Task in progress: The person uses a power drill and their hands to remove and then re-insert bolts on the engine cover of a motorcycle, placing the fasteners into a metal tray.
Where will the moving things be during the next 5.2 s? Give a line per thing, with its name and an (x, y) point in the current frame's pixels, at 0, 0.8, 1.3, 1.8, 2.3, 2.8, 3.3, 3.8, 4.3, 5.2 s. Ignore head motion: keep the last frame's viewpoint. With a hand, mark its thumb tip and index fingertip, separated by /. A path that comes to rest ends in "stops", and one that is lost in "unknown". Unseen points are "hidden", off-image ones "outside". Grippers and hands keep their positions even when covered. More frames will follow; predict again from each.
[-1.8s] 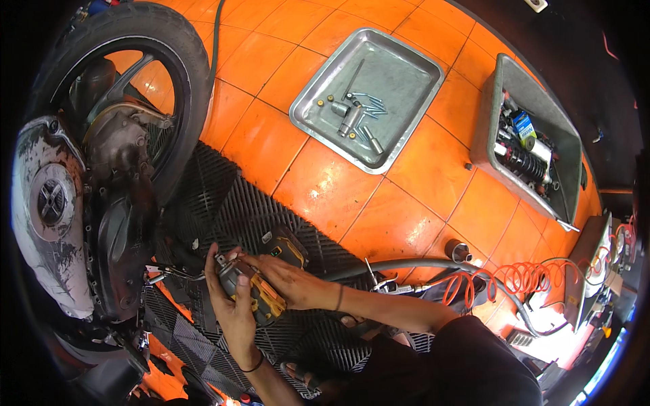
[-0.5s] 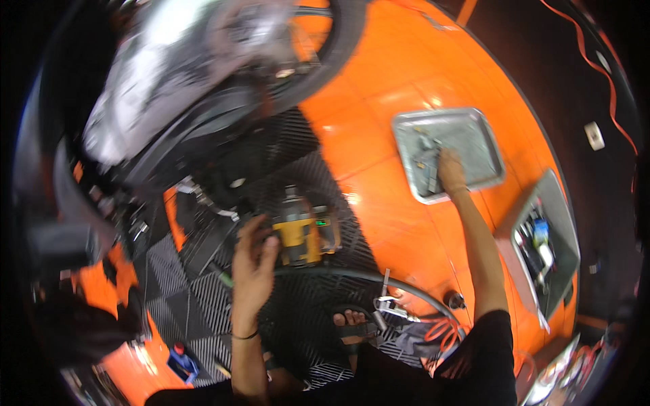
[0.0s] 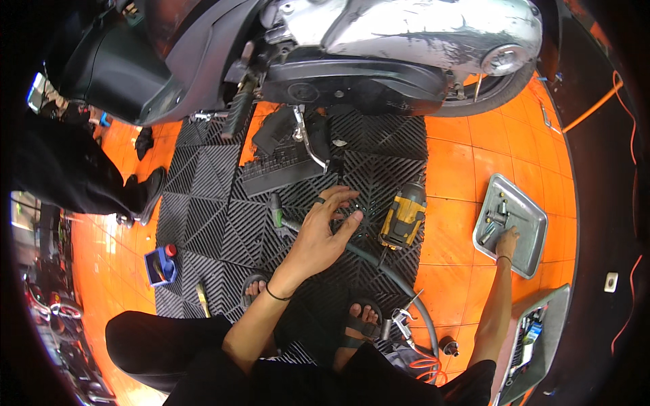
handful of silver bolts: hidden (403, 244) (363, 210) (353, 249) (345, 277) (347, 277) (359, 283) hidden hidden (363, 290)
silver bolt: hidden (383, 236) (320, 186) (294, 55) hidden hidden hidden hidden hidden hidden
left hand: (359, 216)/(355, 195) (384, 247)/(384, 225) (305, 181)/(317, 174) (291, 60)/(287, 55) (283, 54)/(279, 50) (281, 59)/(289, 50) (295, 49)/(289, 46) (392, 259)/(390, 250) (360, 266)/(369, 248) (312, 125)/(310, 115)
right hand: (506, 235)/(510, 230) (394, 228)/(390, 218) (367, 191)/(361, 185) (333, 280)/(328, 279) (333, 280)/(328, 278) (336, 278)/(331, 277) (357, 272)/(349, 264) (363, 262)/(356, 252) (356, 246)/(353, 238) (362, 260)/(361, 257)

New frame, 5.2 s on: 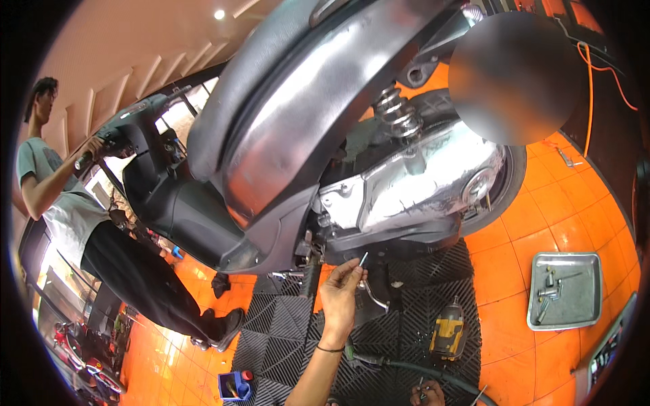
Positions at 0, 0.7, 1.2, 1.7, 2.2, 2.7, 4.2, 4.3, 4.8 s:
handful of silver bolts: (421, 388) (423, 386) (417, 386) (463, 375) hidden hidden (470, 372) (467, 370) (478, 359)
silver bolt: (363, 260) (344, 209) (356, 210) (357, 209) (359, 208) (359, 208) hidden hidden hidden
silver bolt: hidden hidden hidden hidden hidden (439, 291) hidden hidden (384, 236)
left hand: (360, 269)/(358, 261) (340, 213)/(336, 209) (356, 213)/(349, 208) (357, 219)/(346, 217) (380, 270)/(390, 264) (425, 306)/(426, 295) (408, 326)/(404, 317) (405, 324)/(404, 316) (385, 248)/(381, 242)
right hand: (423, 365)/(422, 363) (422, 388)/(421, 384) (414, 388)/(415, 383) (449, 377)/(452, 368) (427, 226)/(424, 221) (506, 361)/(499, 361) (476, 363)/(471, 361) (474, 361)/(468, 359) (482, 353)/(476, 350)

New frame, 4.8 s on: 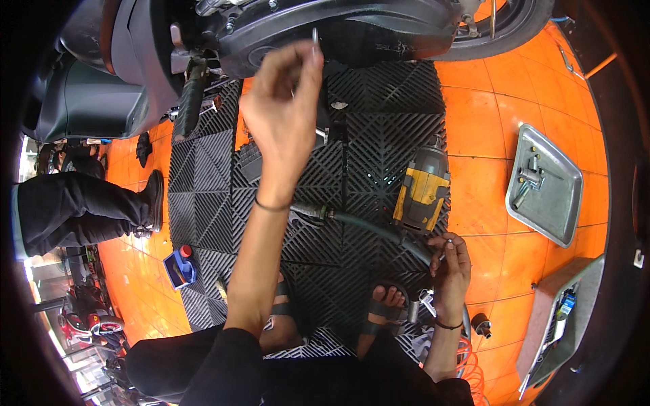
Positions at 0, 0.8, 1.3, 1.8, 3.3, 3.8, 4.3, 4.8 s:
handful of silver bolts: (446, 249) (467, 215) (468, 81) hidden hidden hidden hidden hidden
silver bolt: hidden hidden hidden hidden hidden (476, 68) outside hidden
left hand: (318, 62)/(312, 53) outside/(318, 0) outside outside (362, 88)/(348, 69) (436, 194)/(421, 145) (438, 199)/(426, 149) (432, 194)/(422, 145)
right hand: (452, 242)/(444, 235) (482, 206)/(472, 198) (487, 85)/(476, 74) outside (496, 68)/(494, 56) (481, 64)/(466, 61) (452, 5)/(447, 0) outside

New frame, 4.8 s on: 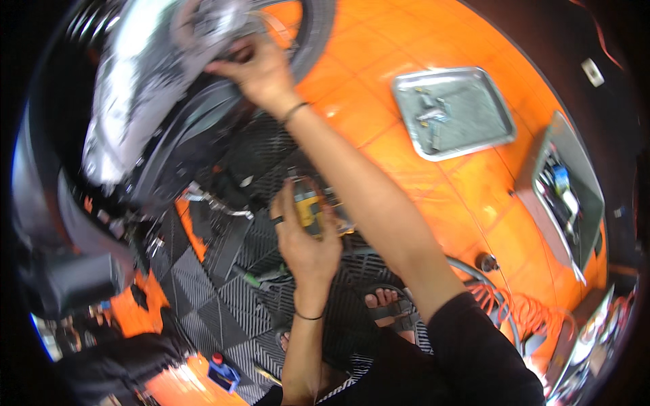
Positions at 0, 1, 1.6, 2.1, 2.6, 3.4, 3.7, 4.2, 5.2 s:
silver bolt: hidden hidden hidden hidden (280, 223) (257, 79) (252, 74) hidden hidden
silver bolt: hidden hidden hidden hidden (270, 284) (284, 254) (279, 233) (270, 198) (253, 112)
left hand: (324, 208)/(288, 182) (328, 211)/(293, 182) (292, 247)/(279, 233) (241, 266)/(254, 247) (258, 273)/(270, 264) (274, 244)/(289, 240) (272, 235)/(283, 236) (268, 204)/(276, 197) (242, 202)/(246, 195)
right hand: (213, 72)/(240, 52) (442, 125)/(436, 114) (448, 124)/(450, 122) (420, 136)/(416, 132) (282, 231)/(275, 212) (259, 84)/(259, 74) (256, 91)/(256, 77) (274, 174)/(269, 169) (259, 120)/(257, 117)

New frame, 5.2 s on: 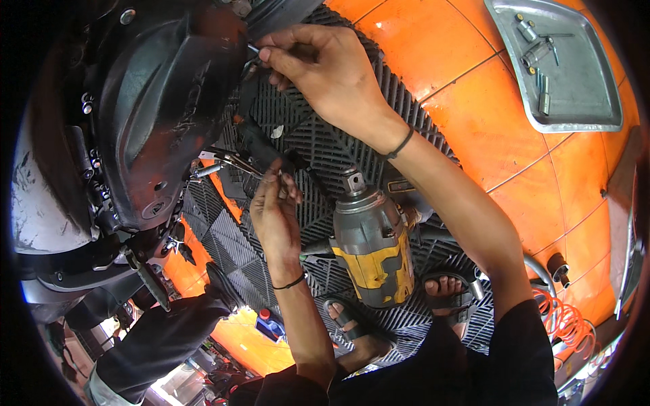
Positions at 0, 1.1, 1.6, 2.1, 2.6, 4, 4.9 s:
silver bolt: hidden hidden hidden hidden hidden (580, 77) (497, 250)
left hand: (272, 174)/(278, 159) (212, 117)/(225, 95) (215, 120)/(223, 101) (214, 128)/(218, 102) (216, 128)/(221, 99) (218, 120)/(216, 100) (312, 294)/(322, 264)
right hand: (269, 58)/(266, 52) (325, 62)/(321, 51) (398, 107)/(396, 99) (496, 154)/(496, 145) (544, 93)/(553, 87) (581, 72)/(570, 56) (500, 254)/(500, 243)

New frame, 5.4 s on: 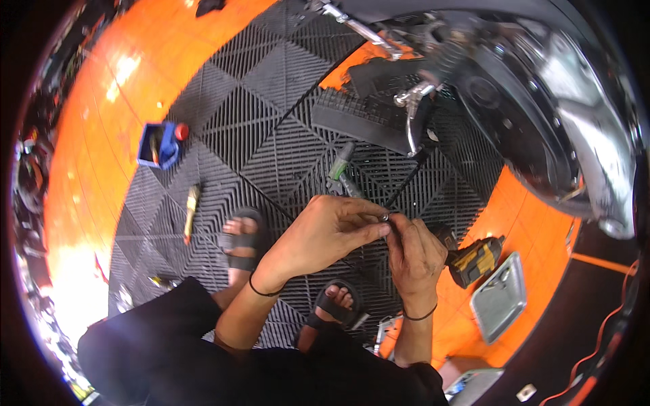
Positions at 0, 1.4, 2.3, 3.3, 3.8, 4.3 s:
silver bolt: (385, 217) (425, 38) hidden hidden hidden hidden
silver bolt: hidden hidden (469, 167) (458, 177) (499, 140) (506, 137)
left hand: (381, 227)/(383, 215) (423, 43)/(429, 41) (454, 95)/(454, 96) (457, 89)/(457, 88) (446, 84)/(449, 86) (437, 122)/(437, 124)
right hand: (393, 225)/(399, 216) (411, 211)/(407, 202) (477, 175)/(472, 163) (467, 176)/(461, 166) (502, 148)/(495, 141) (509, 143)/(502, 134)

